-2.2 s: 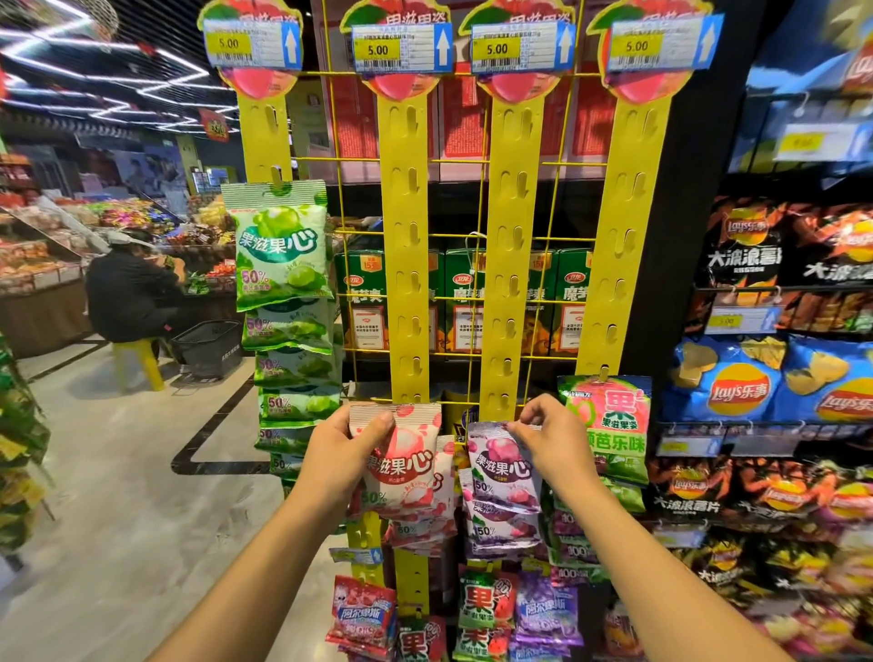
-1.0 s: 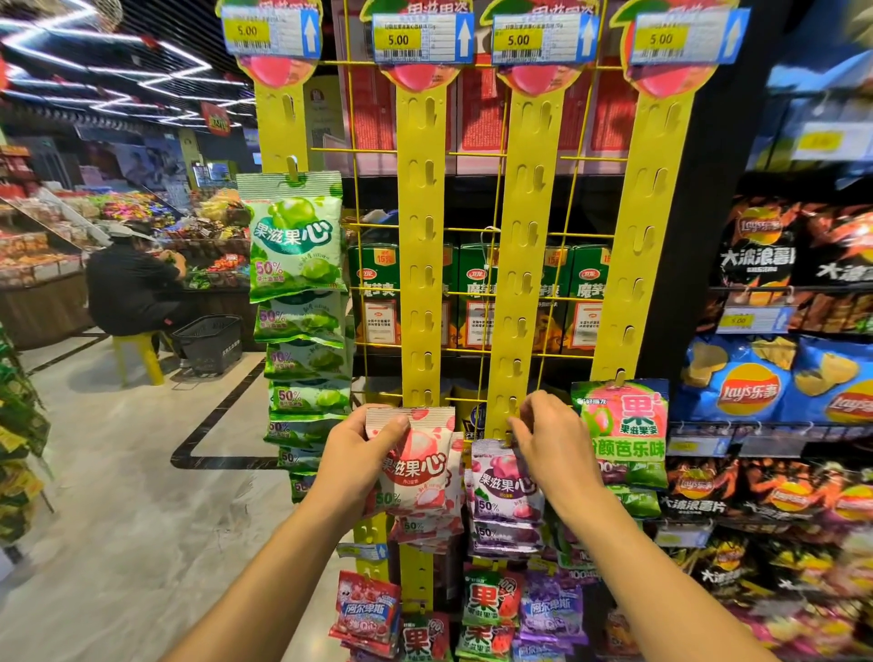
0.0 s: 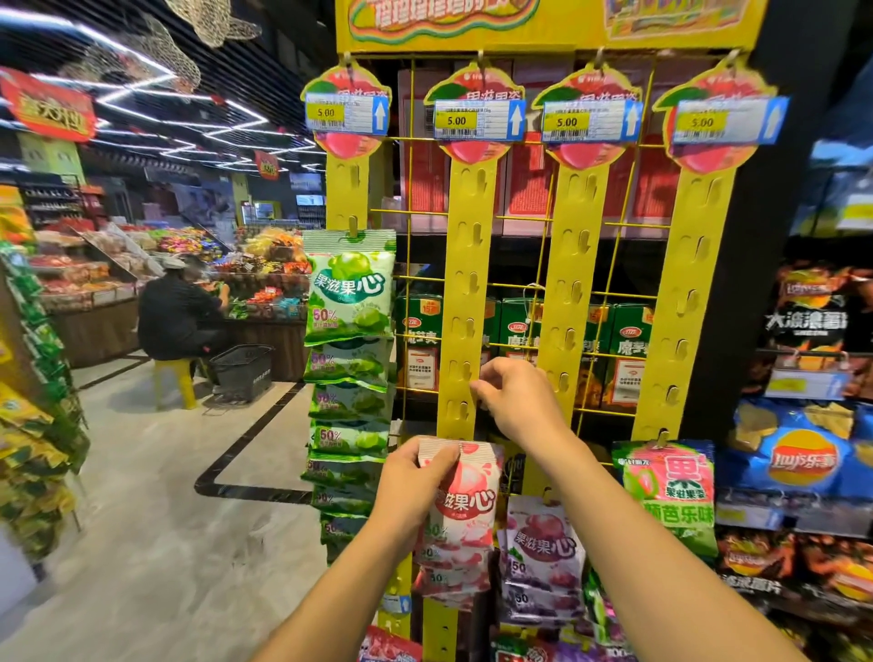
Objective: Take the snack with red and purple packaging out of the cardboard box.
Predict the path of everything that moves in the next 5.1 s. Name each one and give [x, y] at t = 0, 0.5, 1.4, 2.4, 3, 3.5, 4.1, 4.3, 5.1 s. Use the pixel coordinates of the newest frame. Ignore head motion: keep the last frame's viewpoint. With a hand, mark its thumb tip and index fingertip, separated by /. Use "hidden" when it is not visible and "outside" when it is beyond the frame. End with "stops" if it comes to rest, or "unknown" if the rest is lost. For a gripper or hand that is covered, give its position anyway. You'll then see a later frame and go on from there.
left hand: [454, 446]/[456, 450] [455, 429]/[457, 442] [457, 433]/[456, 449] [449, 440]/[444, 461] [447, 452]/[439, 464] [446, 470]/[430, 437] [608, 602]/[576, 543] outside/[717, 603] outside
right hand: [468, 379]/[473, 381] [471, 381]/[475, 389] [468, 386]/[474, 398] [464, 397]/[480, 422] [460, 397]/[475, 424] [466, 436]/[488, 407] [658, 635]/[680, 575] outside outside

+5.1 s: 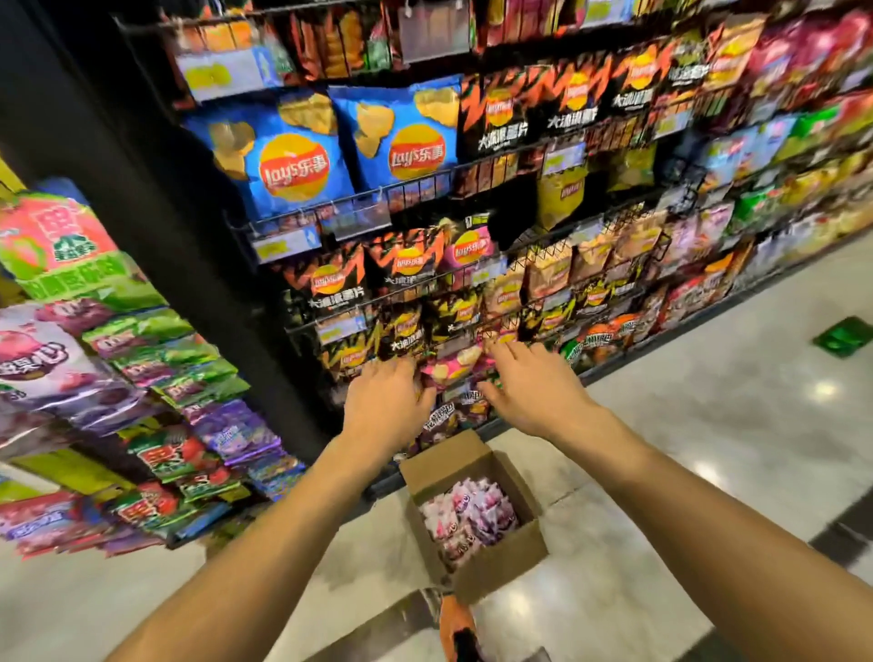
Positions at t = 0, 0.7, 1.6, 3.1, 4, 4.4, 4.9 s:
red and pink candy packet: hidden [457, 532] [457, 532] [465, 548] [435, 459] [389, 350] [342, 139]
purple and white candy packet: hidden [499, 508] [499, 508] [492, 530] [464, 442] [442, 333] [434, 137]
left hand: [432, 382]/[409, 358] [442, 409]/[423, 401] [460, 500]/[458, 511] [466, 541]/[443, 544] [437, 454]/[433, 451] [384, 343]/[380, 335] [320, 102]/[310, 97]
right hand: [479, 378]/[494, 344] [482, 394]/[485, 380] [490, 482]/[491, 478] [487, 521]/[498, 511] [462, 437]/[460, 436] [439, 322]/[438, 326] [422, 95]/[423, 119]

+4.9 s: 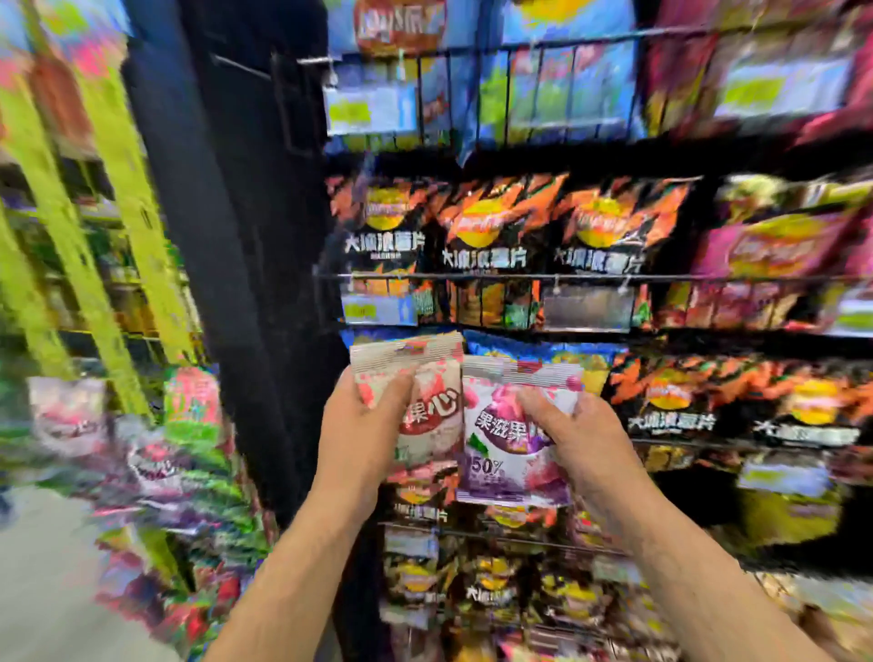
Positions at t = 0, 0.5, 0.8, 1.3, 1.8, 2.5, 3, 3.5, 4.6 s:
red and pink candy packet: [412, 403] [322, 305] [161, 382] outside outside outside outside outside outside
purple and white candy packet: [517, 431] [475, 300] [377, 345] [26, 484] outside outside outside [74, 444] [112, 428]
left hand: [404, 366]/[402, 357] [309, 243]/[293, 250] [113, 315]/[106, 321] outside outside outside outside outside outside
right hand: [517, 384]/[517, 404] [477, 239]/[502, 276] [361, 289]/[382, 320] outside outside outside outside [63, 398]/[102, 434] [127, 386]/[125, 413]

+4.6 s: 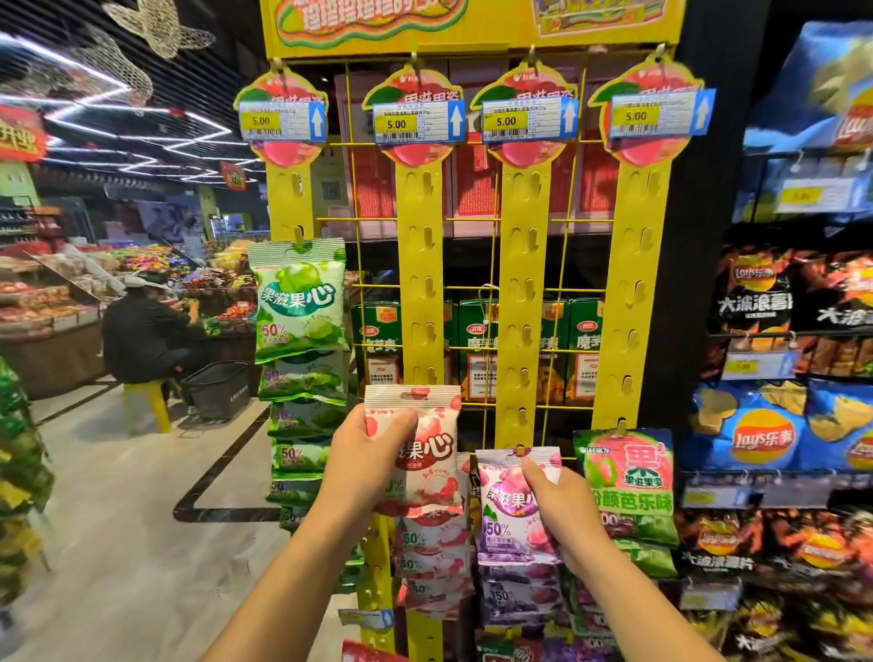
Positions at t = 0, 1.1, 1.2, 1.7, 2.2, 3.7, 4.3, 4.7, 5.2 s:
red and pink candy packet: [413, 445] [422, 487] [424, 487] [427, 451] [429, 450] [425, 469] [425, 469] [425, 469] hidden
left hand: [411, 409]/[407, 406] [409, 443]/[415, 448] [406, 433]/[418, 444] [406, 390]/[420, 404] [410, 391]/[424, 414] [409, 470]/[385, 437] [559, 585]/[529, 522] outside/[804, 644] outside
right hand: [527, 456]/[523, 487] [461, 393]/[472, 390] [443, 368]/[455, 365] [430, 346]/[436, 365] [432, 346]/[437, 368] [435, 392]/[456, 384] [636, 592]/[671, 541] outside outside

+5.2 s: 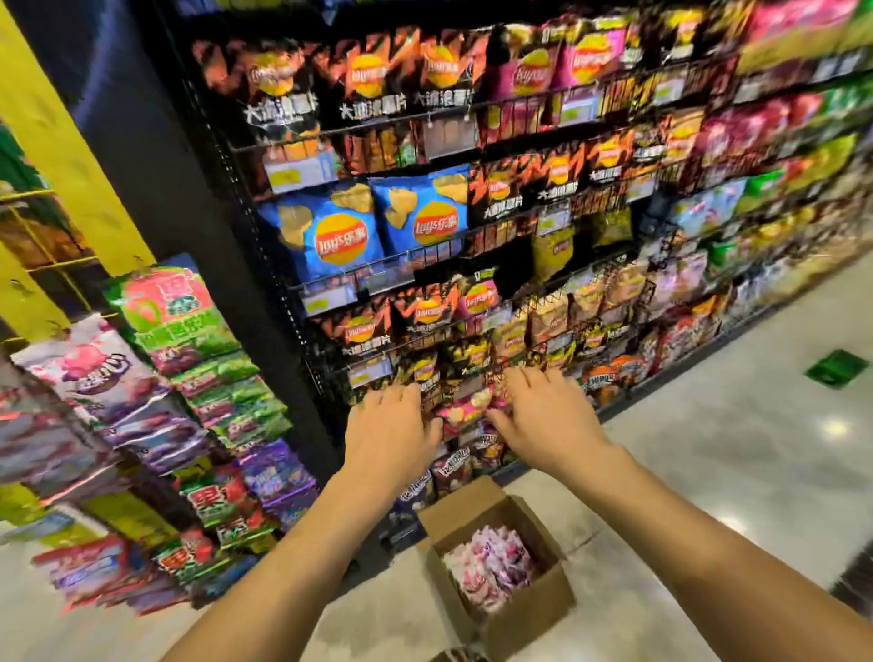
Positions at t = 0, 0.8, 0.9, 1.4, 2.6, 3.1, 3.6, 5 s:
red and pink candy packet: hidden [473, 571] [473, 571] [473, 571] [473, 571] [472, 578] [483, 584] [422, 289]
purple and white candy packet: hidden [511, 553] [511, 553] [511, 553] [511, 553] [511, 550] [508, 568] [472, 268]
left hand: [443, 411]/[416, 388] [456, 367]/[438, 364] [460, 369]/[441, 365] [485, 394]/[460, 390] [495, 549]/[469, 548] [481, 572]/[455, 587] [477, 576]/[465, 588] [407, 269]/[400, 283]
right hand: [489, 404]/[510, 372] [477, 358]/[487, 340] [478, 359]/[485, 343] [502, 381]/[497, 365] [516, 544]/[518, 533] [504, 552]/[517, 539] [508, 560]/[511, 552] [471, 247]/[469, 250]

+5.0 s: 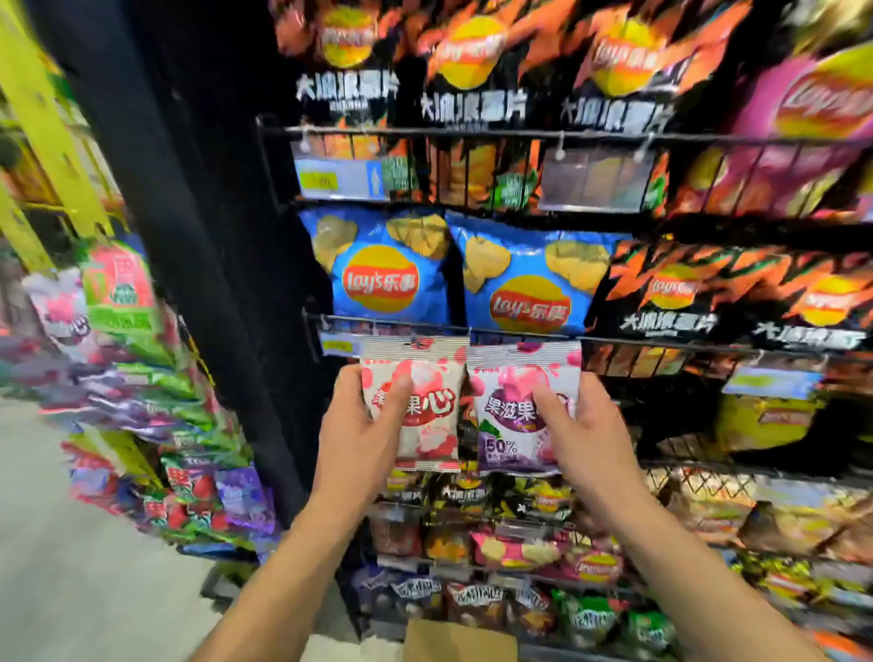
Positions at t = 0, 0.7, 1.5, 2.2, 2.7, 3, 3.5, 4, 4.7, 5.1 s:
red and pink candy packet: [413, 403] [229, 37] hidden hidden outside outside outside outside outside outside
purple and white candy packet: [522, 407] [536, 67] outside outside outside outside outside outside outside outside
left hand: [402, 363]/[388, 377] outside unknown
right hand: [537, 372]/[538, 373] outside/[544, 31] outside outside outside outside outside [3, 227]/[28, 247] outside/[59, 284] outside

